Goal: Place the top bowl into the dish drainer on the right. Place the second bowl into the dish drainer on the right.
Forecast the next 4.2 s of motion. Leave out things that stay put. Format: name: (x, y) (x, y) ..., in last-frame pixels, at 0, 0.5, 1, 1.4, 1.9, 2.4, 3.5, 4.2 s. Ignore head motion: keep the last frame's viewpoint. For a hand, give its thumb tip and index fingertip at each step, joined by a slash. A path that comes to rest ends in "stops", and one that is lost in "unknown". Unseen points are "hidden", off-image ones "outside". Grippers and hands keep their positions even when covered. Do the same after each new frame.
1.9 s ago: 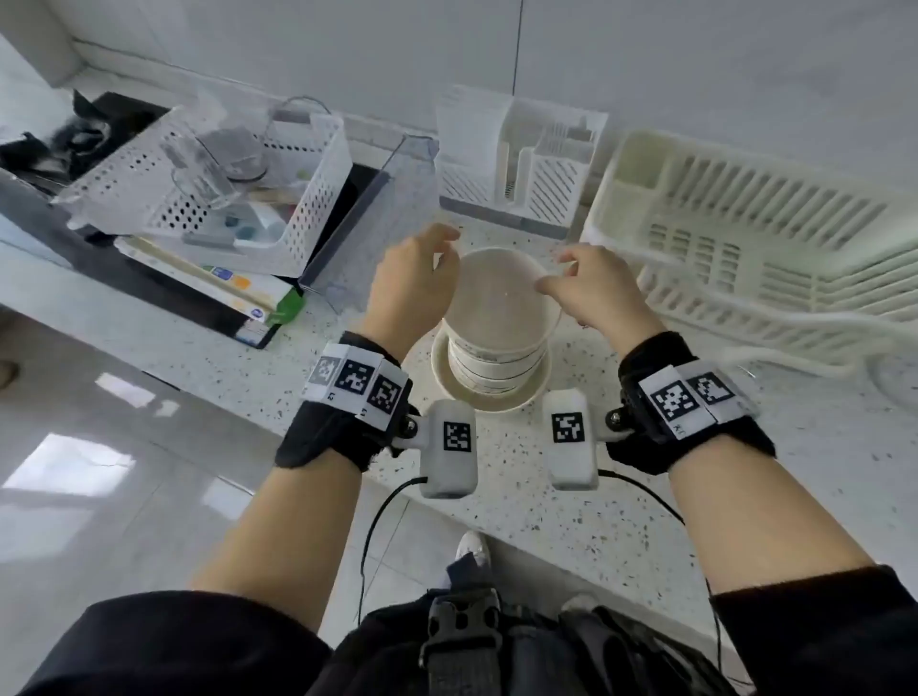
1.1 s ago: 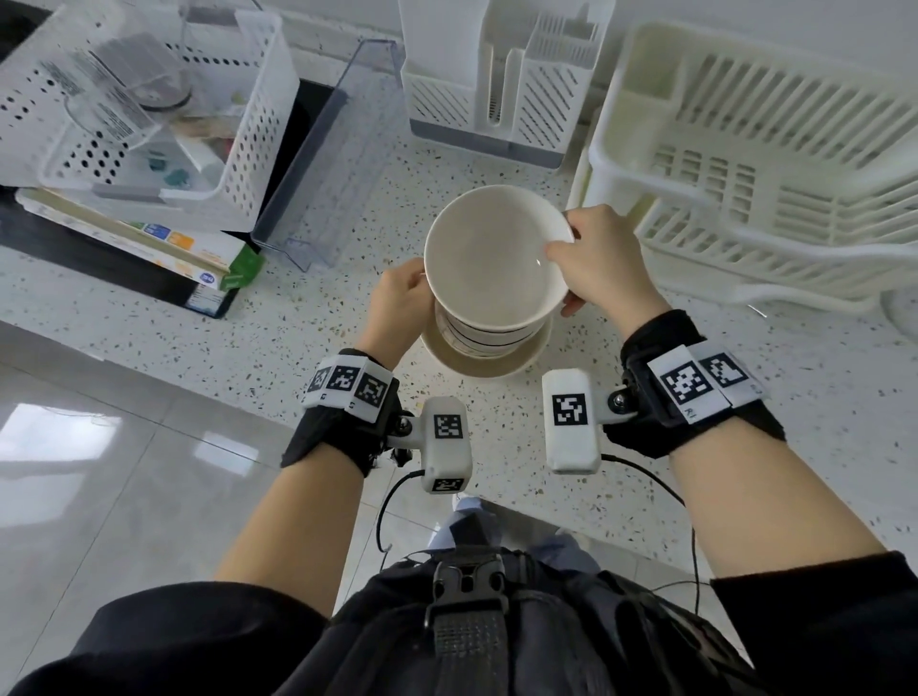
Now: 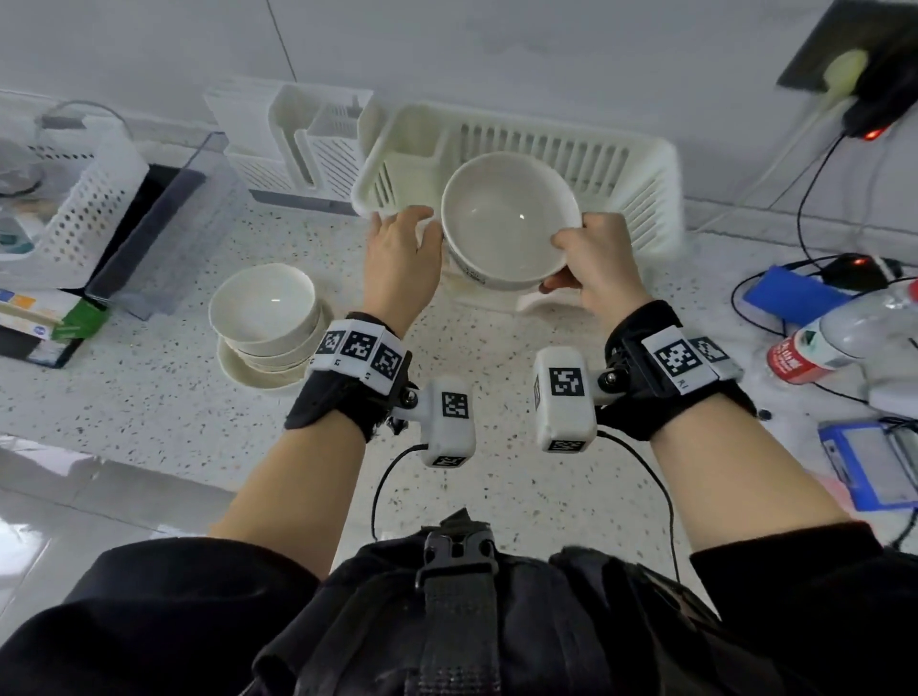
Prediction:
small white bowl: (509, 220) (608, 166) (576, 198) (581, 197) (582, 186) (569, 208) stops
small white bowl: (264, 307) (264, 307) (264, 307) (264, 307) (264, 307) (264, 307) (277, 308) (353, 256)
left hand: (432, 218)/(433, 211) (531, 199)/(532, 192) (525, 212)/(531, 207) (522, 228)/(527, 220) (527, 212)/(530, 199) (415, 257)/(426, 231) (217, 353)/(240, 335) (247, 280)/(245, 252)
right hand: (557, 243)/(546, 235) (640, 202)/(638, 189) (600, 215)/(610, 209) (605, 222)/(608, 212) (610, 201)/(618, 189) (485, 221)/(477, 212) (301, 310)/(299, 294) (388, 290)/(374, 259)

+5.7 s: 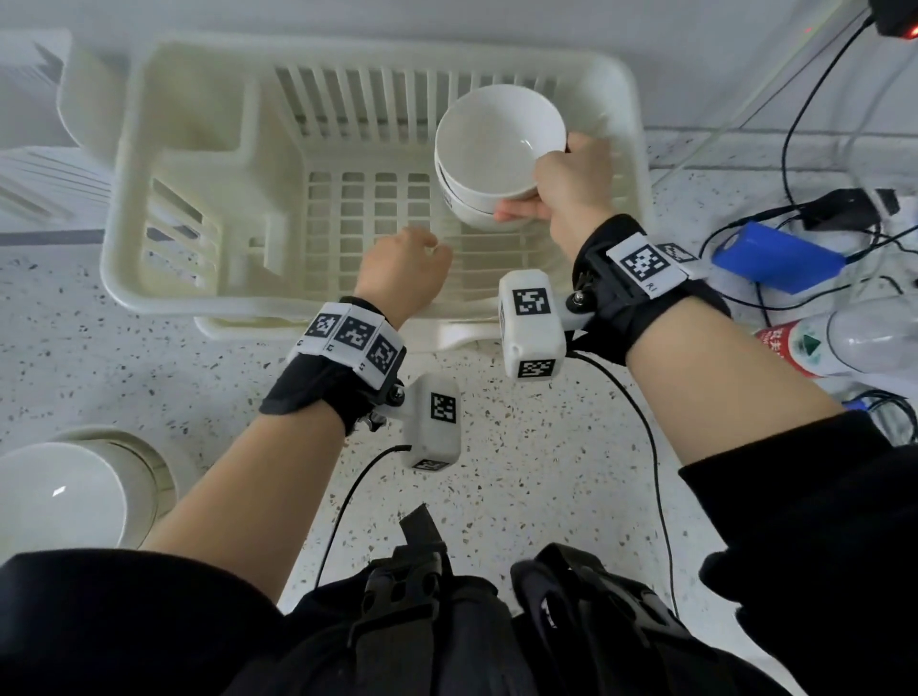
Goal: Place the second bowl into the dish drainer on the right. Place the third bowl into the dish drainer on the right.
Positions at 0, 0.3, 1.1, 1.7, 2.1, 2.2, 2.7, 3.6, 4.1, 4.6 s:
small white bowl: (499, 144) (497, 145) (493, 156) (496, 189) stops
small white bowl: (60, 498) (60, 498) (60, 498) (60, 498) (60, 498) (60, 498) (74, 496) (106, 452) (443, 343) (555, 184)
left hand: (446, 241)/(438, 238) (442, 239)/(434, 235) (451, 244)/(441, 194) (439, 269)/(447, 227) (285, 435)/(304, 378) (209, 488)/(226, 427) outside outside (332, 471)/(361, 405) (436, 320)/(446, 266)
right hand: (545, 178)/(532, 147) (546, 178)/(531, 156) (545, 190)/(543, 152) (546, 222)/(530, 190) (372, 368)/(349, 356) (291, 415)/(268, 407) (62, 522)/(106, 469) (148, 565)/(92, 530) (502, 458)/(480, 401) (624, 285)/(625, 212)

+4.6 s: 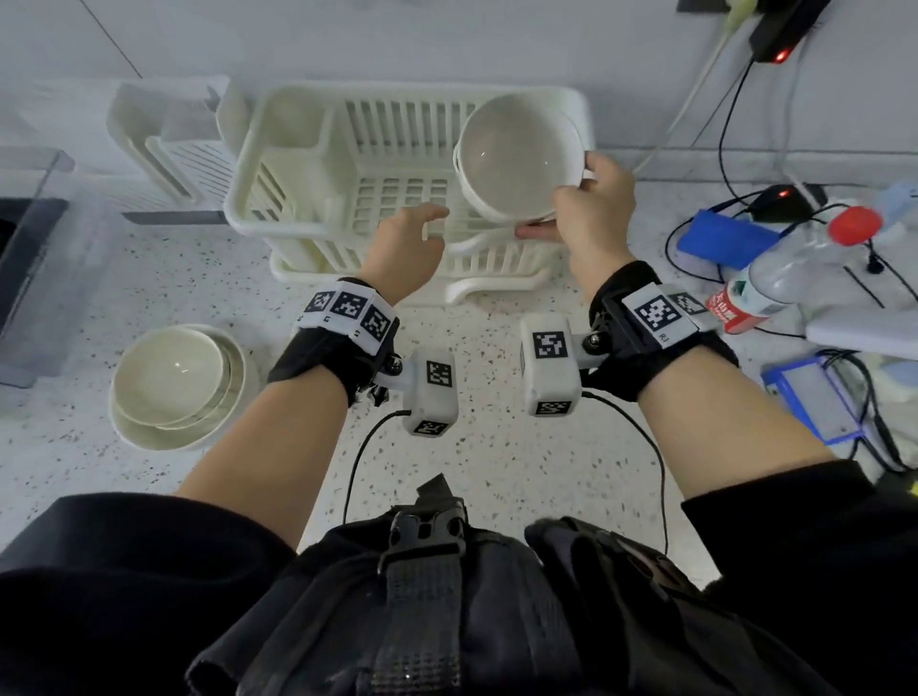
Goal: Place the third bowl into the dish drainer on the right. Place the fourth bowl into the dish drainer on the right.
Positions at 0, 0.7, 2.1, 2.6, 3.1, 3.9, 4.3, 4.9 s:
small white bowl: (522, 158) (502, 138) (502, 146) (498, 140) (497, 151) stops
cream striped bowl: (168, 376) (168, 376) (168, 376) (168, 376) (168, 376) (166, 376) (170, 380) (149, 378)
left hand: (434, 235)/(444, 205) (449, 215)/(455, 199) (451, 212)/(443, 192) (438, 218)/(439, 192) (283, 307)/(290, 278) (127, 424)/(142, 376) (139, 432)/(141, 375) (133, 435)/(132, 374)
right hand: (561, 209)/(561, 163) (540, 155)/(531, 132) (539, 159)/(521, 151) (529, 171)/(536, 141) (346, 284)/(338, 269) (203, 371)/(212, 358) (209, 367)/(216, 330) (193, 364)/(182, 334)

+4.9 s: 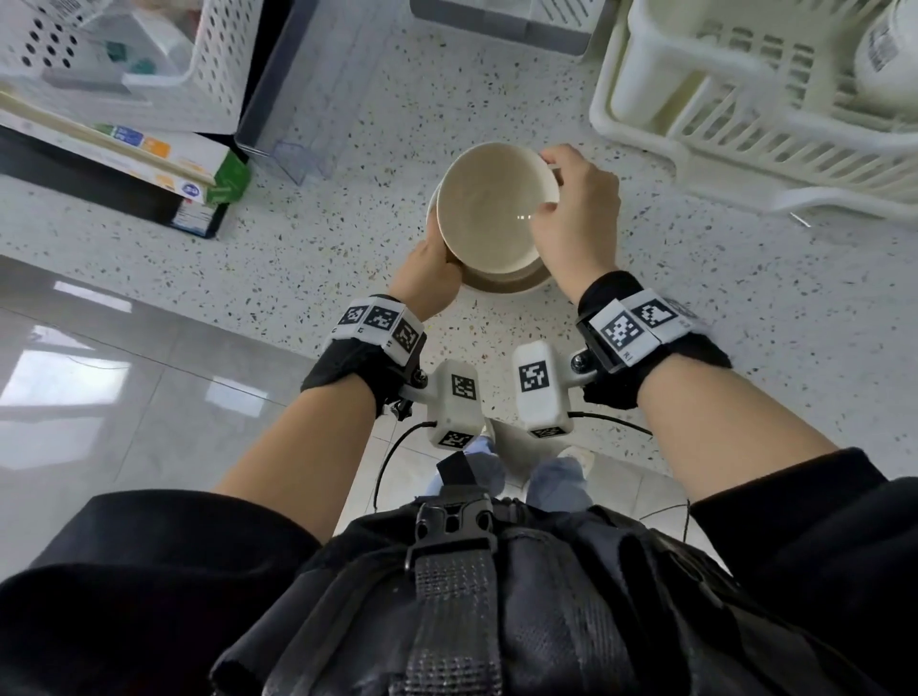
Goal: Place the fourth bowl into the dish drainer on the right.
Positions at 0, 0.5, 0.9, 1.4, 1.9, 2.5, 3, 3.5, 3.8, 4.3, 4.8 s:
cream striped bowl: (496, 207) (590, 163) (841, 139) outside outside outside outside outside outside outside outside
left hand: (442, 266)/(443, 198) (503, 185)/(501, 135) (741, 142)/(734, 101) (903, 152)/(892, 116) (836, 177)/(844, 123) (855, 191)/(851, 121) outside outside (916, 85)/outside (909, 87)/outside (883, 145)/(903, 103)
right hand: (552, 204)/(541, 163) (637, 199)/(642, 155) (878, 188)/(895, 137) outside outside outside outside outside outside outside outside

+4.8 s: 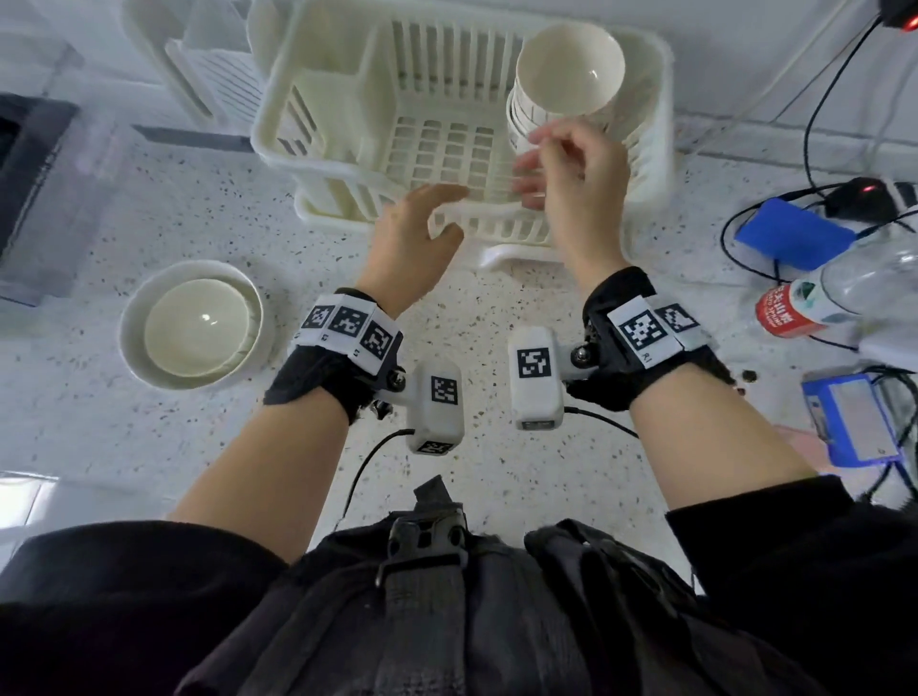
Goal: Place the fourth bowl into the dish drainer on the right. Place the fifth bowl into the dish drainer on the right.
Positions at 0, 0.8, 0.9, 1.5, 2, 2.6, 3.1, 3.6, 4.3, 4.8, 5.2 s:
cream striped bowl: (199, 327) (199, 327) (207, 325) (226, 321) (217, 234) (516, 200) (597, 80) (578, 42) (571, 57) stops
left hand: (450, 223)/(465, 187) (123, 341)/(132, 301) (121, 343)/(137, 310) (108, 336)/(140, 314) (105, 269)/(127, 235) (416, 243)/(436, 215) (515, 171)/(525, 128) (531, 129)/(518, 75) (540, 117)/(522, 76) (544, 120)/(520, 69) (543, 123)/(516, 68)
right hand: (552, 143)/(531, 143) (186, 290)/(194, 271) (195, 304)/(187, 305) (221, 323)/(232, 286) (228, 268)/(227, 214) (546, 266)/(566, 200) (648, 134)/(656, 82) (630, 68)/(624, 33) (619, 64)/(607, 76) (622, 72)/(609, 84) (619, 73)/(609, 92)

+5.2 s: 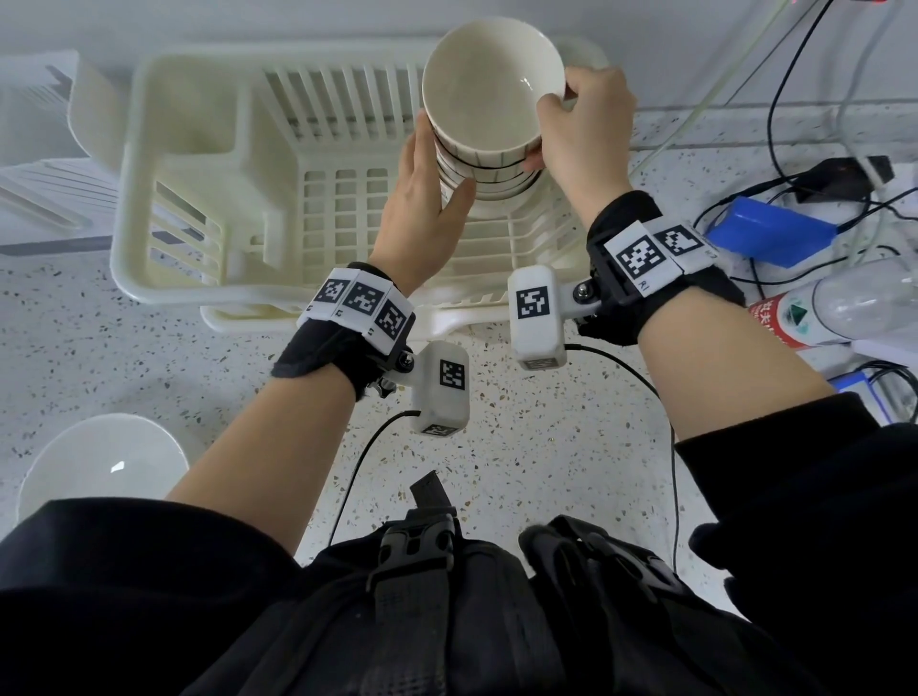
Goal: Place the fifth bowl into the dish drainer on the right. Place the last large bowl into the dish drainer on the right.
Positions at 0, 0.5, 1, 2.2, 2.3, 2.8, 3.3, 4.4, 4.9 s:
large white bowl: (103, 464) (103, 464) (103, 464) (157, 471) (175, 454) (332, 317) (342, 183) (364, 189) (359, 166)
left hand: (472, 180)/(425, 115) (443, 247)/(394, 172) (275, 422)/(279, 376) (50, 498)/(42, 449) (57, 480)/(44, 428) (187, 366)/(180, 301) (158, 216)/(175, 188) (235, 232)/(234, 207) (233, 236)/(236, 210)
right hand: (551, 104)/(543, 129) (543, 169)/(521, 178) (312, 407)/(294, 407) (207, 496)/(188, 465) (238, 491)/(212, 451) (423, 383)/(414, 323) (399, 251)/(395, 221) (406, 241)/(409, 211) (393, 210)/(400, 196)

